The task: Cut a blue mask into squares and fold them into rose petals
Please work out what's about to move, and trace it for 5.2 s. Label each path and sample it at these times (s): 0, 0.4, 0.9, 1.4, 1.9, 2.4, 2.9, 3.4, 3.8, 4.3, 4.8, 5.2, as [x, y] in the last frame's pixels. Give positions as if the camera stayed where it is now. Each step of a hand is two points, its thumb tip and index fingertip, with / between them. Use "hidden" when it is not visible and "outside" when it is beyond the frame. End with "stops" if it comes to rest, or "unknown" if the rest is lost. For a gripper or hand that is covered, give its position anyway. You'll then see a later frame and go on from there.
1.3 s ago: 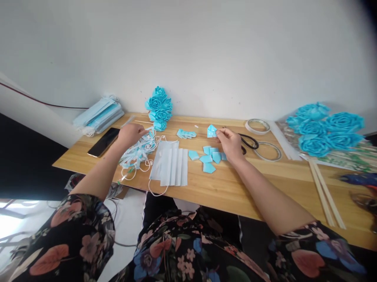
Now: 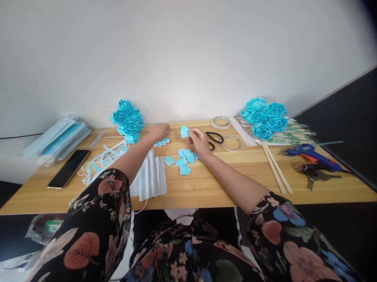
folded blue petal: [185, 132] [185, 131] [181, 133] [171, 137] [164, 140] [170, 134] [172, 133] [174, 136] [172, 140] stops
left hand: [169, 132]/[168, 132] [161, 128]/[161, 129] [106, 147]/[109, 139] [167, 134]/[168, 139] [160, 136]/[160, 141] [156, 136]/[161, 138] [158, 144]/[163, 142] [160, 147]/[163, 147] stops
right hand: [189, 131]/[188, 135] [190, 131]/[189, 134] [185, 132]/[185, 135] [175, 135]/[176, 139] [168, 135]/[169, 140] [174, 133]/[176, 137] [175, 132]/[181, 136] [177, 135]/[179, 138] [177, 139]/[176, 141] [176, 139]/[176, 143] stops

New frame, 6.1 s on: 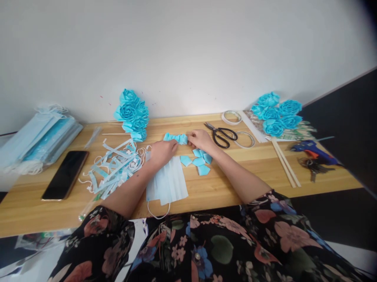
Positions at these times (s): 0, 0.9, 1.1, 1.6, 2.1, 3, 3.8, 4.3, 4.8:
left hand: [176, 144]/[174, 146] [176, 144]/[174, 144] [175, 144]/[174, 144] [175, 142]/[175, 141] [175, 145]/[177, 144] [165, 139]/[166, 141] [161, 134]/[163, 129] [163, 135]/[167, 131] [176, 143]/[181, 137]
right hand: [190, 139]/[188, 142] [188, 139]/[186, 134] [190, 139]/[182, 137] [191, 140]/[180, 139] [192, 138]/[180, 137] [185, 142]/[182, 141] [184, 142]/[182, 135] [185, 140]/[181, 132] [185, 142]/[180, 125]

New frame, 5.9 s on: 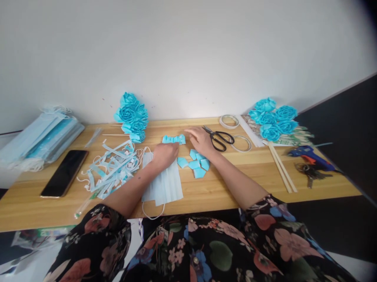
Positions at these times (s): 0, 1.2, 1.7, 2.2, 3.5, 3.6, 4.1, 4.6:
folded blue petal: [182, 139] [184, 130] [188, 128] [182, 133] [177, 138] stops
strip of joined blue petals: [173, 139] [176, 133] [180, 129] [175, 127] [172, 132] [172, 132] [173, 133] [180, 137]
left hand: [176, 147]/[175, 149] [173, 147]/[177, 136] [175, 141]/[177, 133] [177, 140]/[180, 144] [172, 137]/[168, 147] [172, 138]/[169, 147] [171, 137]/[169, 147] [173, 138]/[177, 148]
right hand: [191, 135]/[183, 131] [184, 136]/[187, 140] [187, 134]/[190, 138] [181, 141]/[182, 145] [184, 139]/[179, 133] [183, 139]/[180, 134] [184, 140]/[182, 139] [185, 138]/[183, 139]

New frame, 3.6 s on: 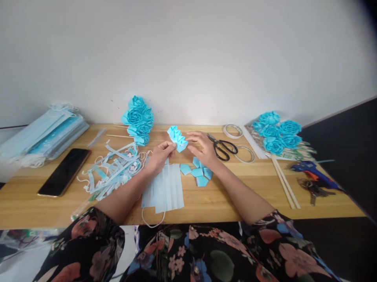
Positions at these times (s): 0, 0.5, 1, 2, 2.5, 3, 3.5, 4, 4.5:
strip of joined blue petals: [177, 138] [178, 138] [185, 143] [179, 138] [175, 136] stops
left hand: [177, 144]/[173, 152] [176, 143]/[173, 152] [178, 144]/[181, 154] [177, 144]/[176, 149] [174, 141]/[173, 146] [176, 142]/[176, 146] stops
right hand: [188, 146]/[185, 141] [188, 146]/[187, 146] [190, 145]/[188, 146] [187, 150]/[185, 136] [186, 149]/[182, 148] [186, 146]/[184, 143] [186, 146]/[186, 143] [188, 144]/[191, 137] [185, 146]/[185, 143]

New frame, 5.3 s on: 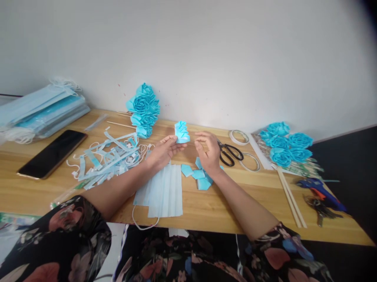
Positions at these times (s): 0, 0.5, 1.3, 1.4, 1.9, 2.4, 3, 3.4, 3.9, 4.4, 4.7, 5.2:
right hand: [197, 142]/[195, 142] [191, 144]/[192, 139] [194, 142]/[197, 139] [196, 142]/[197, 138] [191, 143]/[190, 141] [192, 143]/[191, 138] [190, 144]/[190, 144] [189, 145]/[191, 143] [191, 143]/[191, 144] [194, 143]/[195, 135] [197, 143]/[192, 135] [197, 141]/[192, 139]

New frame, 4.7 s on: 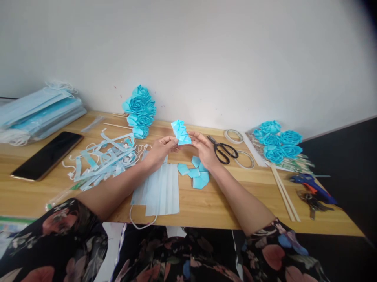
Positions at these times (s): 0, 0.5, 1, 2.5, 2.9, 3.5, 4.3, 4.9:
folded blue petal: [184, 139] [181, 138] [180, 138] [184, 146] [182, 148] [180, 146] stops
strip of joined blue petals: [181, 132] [177, 131] [177, 132] [188, 135] [186, 137] [177, 136] stops
left hand: [180, 139]/[178, 144] [177, 137]/[175, 141] [177, 137]/[176, 141] [181, 142]/[185, 148] [180, 139]/[182, 144] [179, 141]/[180, 140] stops
right hand: [192, 141]/[188, 134] [192, 140]/[188, 138] [190, 141]/[188, 139] [191, 141]/[189, 132] [189, 144]/[187, 133] [192, 141]/[189, 132] [184, 144]/[182, 143] [185, 146]/[184, 144]

